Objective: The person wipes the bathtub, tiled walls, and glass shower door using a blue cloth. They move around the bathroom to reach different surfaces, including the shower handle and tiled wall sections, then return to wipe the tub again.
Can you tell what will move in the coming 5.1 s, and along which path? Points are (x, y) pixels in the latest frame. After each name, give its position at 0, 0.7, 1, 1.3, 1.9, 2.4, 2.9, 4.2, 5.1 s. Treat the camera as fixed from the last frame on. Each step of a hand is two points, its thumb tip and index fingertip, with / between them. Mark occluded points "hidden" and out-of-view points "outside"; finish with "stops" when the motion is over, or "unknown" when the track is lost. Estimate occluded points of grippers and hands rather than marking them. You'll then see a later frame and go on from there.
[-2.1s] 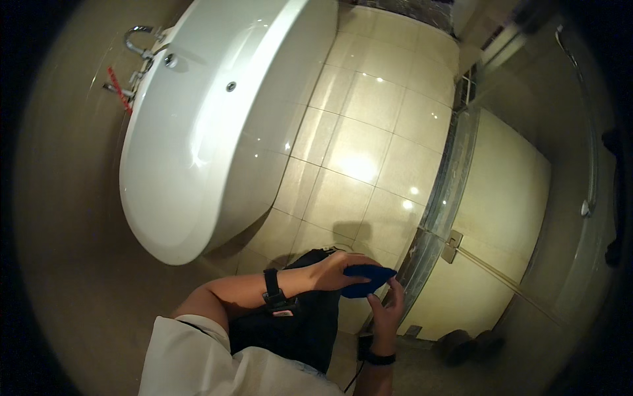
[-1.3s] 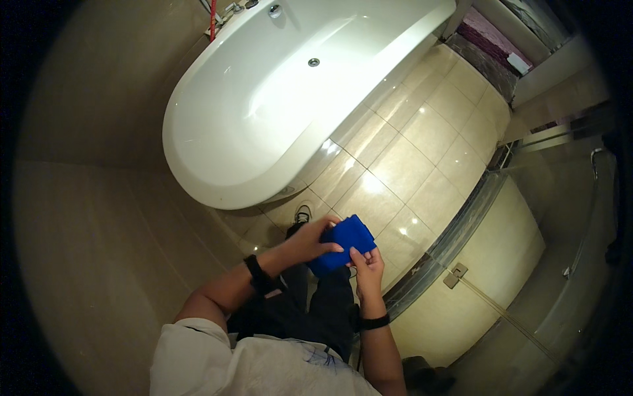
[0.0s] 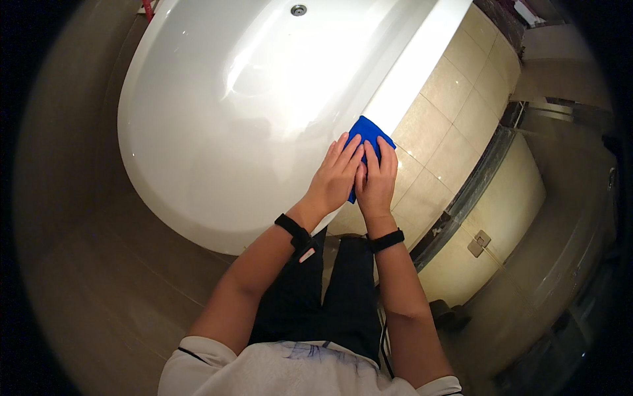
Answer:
blue cleaning cloth: (366, 147) (377, 120) (365, 145) (388, 90) (410, 56) (412, 61) (449, 9) outside outside
left hand: (352, 171)/(358, 147) (361, 144)/(368, 124) (355, 170)/(359, 146) (380, 116)/(380, 91) (406, 81)/(404, 57) (412, 88)/(408, 63) (448, 26)/(444, 7) outside outside
right hand: (363, 163)/(369, 141) (373, 134)/(378, 115) (363, 159)/(365, 139) (387, 103)/(389, 87) (415, 64)/(414, 52) (418, 69)/(416, 58) (452, 17)/(450, 5) outside outside

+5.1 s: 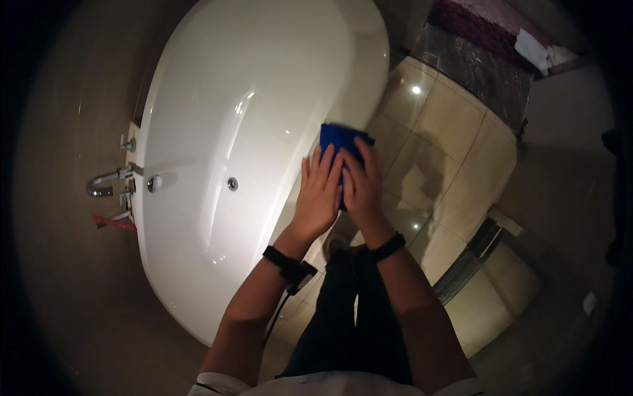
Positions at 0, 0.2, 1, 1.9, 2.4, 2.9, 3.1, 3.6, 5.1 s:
blue cleaning cloth: (343, 153) (355, 136) (347, 163) (329, 197) (304, 245) (315, 224) (301, 255) (301, 253) (276, 308)
left hand: (339, 186)/(340, 155) (351, 170)/(361, 146) (337, 195)/(350, 175) (315, 223)/(325, 204) (294, 269)/(303, 252) (305, 245)/(313, 234) (294, 282)/(304, 270) (287, 280)/(295, 268) (268, 323)/(275, 317)
right hand: (347, 167)/(343, 151) (360, 163)/(365, 139) (343, 186)/(356, 166) (322, 221)/(333, 199) (296, 266)/(305, 245) (304, 241)/(323, 221) (290, 272)/(303, 254) (293, 263)/(308, 247) (270, 316)/(280, 302)

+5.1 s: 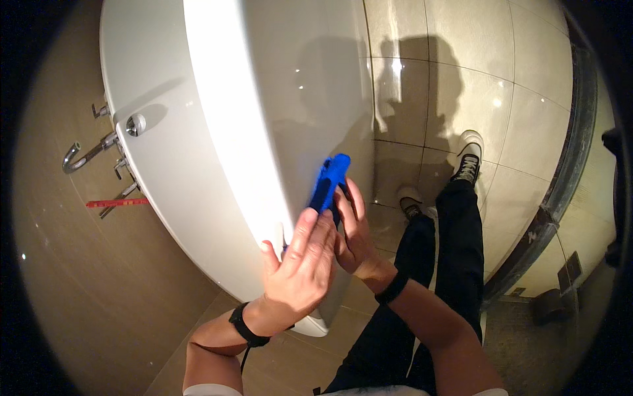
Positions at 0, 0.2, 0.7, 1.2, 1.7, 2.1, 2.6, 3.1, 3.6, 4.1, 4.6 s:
blue cleaning cloth: (327, 190) (314, 142) (334, 251) (331, 221) (341, 271) (341, 269) (335, 177) (343, 192) (334, 153) (307, 58) (310, 51)
left hand: (322, 240)/(328, 213) (317, 218)/(314, 189) (333, 293)/(337, 276) (327, 278)/(329, 256) (334, 309)/(340, 292) (337, 308)/(341, 290) (333, 242)/(333, 217) (335, 255)/(339, 222) (329, 206)/(331, 174) (288, 115)/(299, 76) (294, 88)/(299, 52)
right hand: (325, 222)/(334, 173) (319, 182)/(326, 135) (333, 274)/(340, 244) (330, 250)/(340, 216) (335, 286)/(346, 264) (337, 284)/(347, 261) (331, 204)/(344, 169) (332, 221)/(348, 190) (328, 182)/(348, 145) (307, 95)/(329, 58) (305, 99)/(328, 58)

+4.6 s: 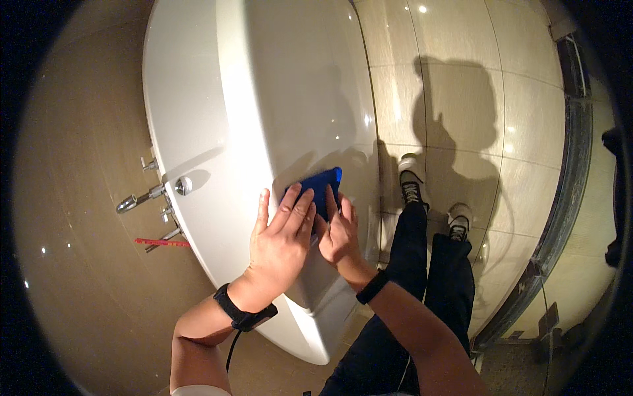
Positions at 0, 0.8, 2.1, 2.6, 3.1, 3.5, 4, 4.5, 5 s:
blue cleaning cloth: (318, 193) (300, 82) (295, 11) (328, 171) (202, 283) (167, 330) (168, 356) (182, 349) (204, 373)
left hand: (306, 232)/(309, 208) (272, 115)/(286, 87) (269, 28)/(283, 10) (302, 219)/(311, 188) (197, 317)/(184, 273) (187, 352)/(179, 329) (171, 366)/(159, 352) (184, 366)/(182, 349) (201, 382)/(189, 368)
right hand: (316, 218)/(331, 188) (304, 120)/(318, 94) (302, 34)/(312, 21) (334, 190)/(341, 166) (220, 273)/(197, 234) (162, 333)/(137, 287) (163, 326)/(150, 302) (166, 313)/(169, 300) (208, 364)/(209, 349)

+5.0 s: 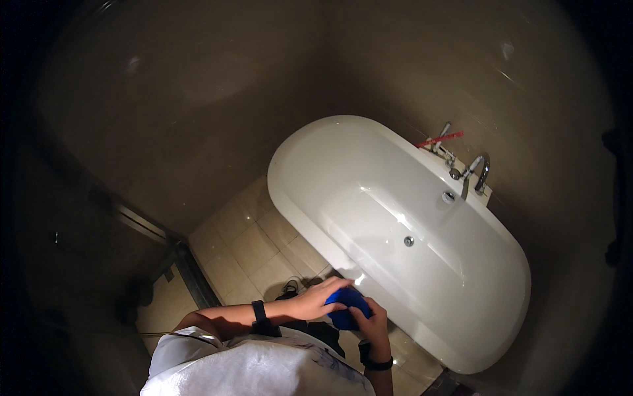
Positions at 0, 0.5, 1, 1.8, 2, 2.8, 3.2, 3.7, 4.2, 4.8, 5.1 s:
blue cleaning cloth: (348, 308) (276, 250) (212, 194) (160, 78) (152, 74) (162, 75) (153, 67) (141, 58) (167, 56) (209, 58) (218, 81)
left hand: (345, 305)/(353, 280) (265, 251)/(269, 241) (203, 203)/(202, 194) (150, 87)/(146, 84) (144, 85)/(142, 81) (162, 84)/(161, 75) (154, 80)/(152, 68) (145, 68)/(139, 58) (170, 66)/(166, 55) (206, 67)/(208, 56) (213, 90)/(217, 80)
right hand: (350, 310)/(355, 301) (279, 250)/(287, 234) (219, 187)/(224, 182) (170, 74)/(174, 63) (159, 74)/(158, 64) (166, 83)/(164, 72) (160, 74)/(155, 63) (151, 63)/(145, 53) (178, 58)/(171, 51) (215, 64)/(212, 54) (223, 87)/(220, 78)

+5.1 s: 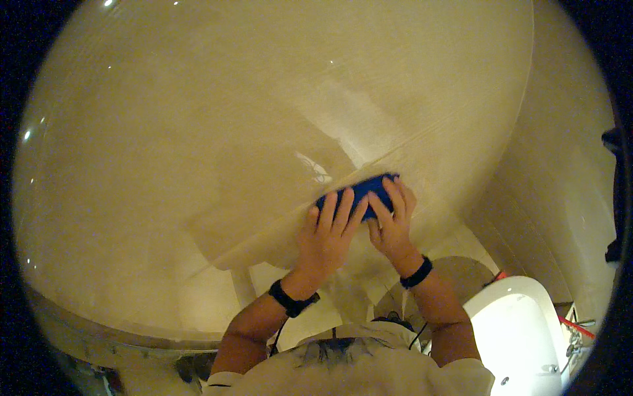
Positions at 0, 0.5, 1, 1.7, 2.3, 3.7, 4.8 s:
blue cleaning cloth: (358, 201) (329, 208) (295, 255) (225, 273) (295, 320) hidden hidden
left hand: (344, 224)/(359, 200) (320, 231)/(328, 212) (284, 269)/(292, 257) (222, 284)/(223, 275) (281, 338)/(277, 325) unknown
right hand: (369, 215)/(367, 196) (348, 221)/(341, 209) (308, 264)/(297, 254) (237, 281)/(221, 275) (304, 326)/(304, 315) unknown

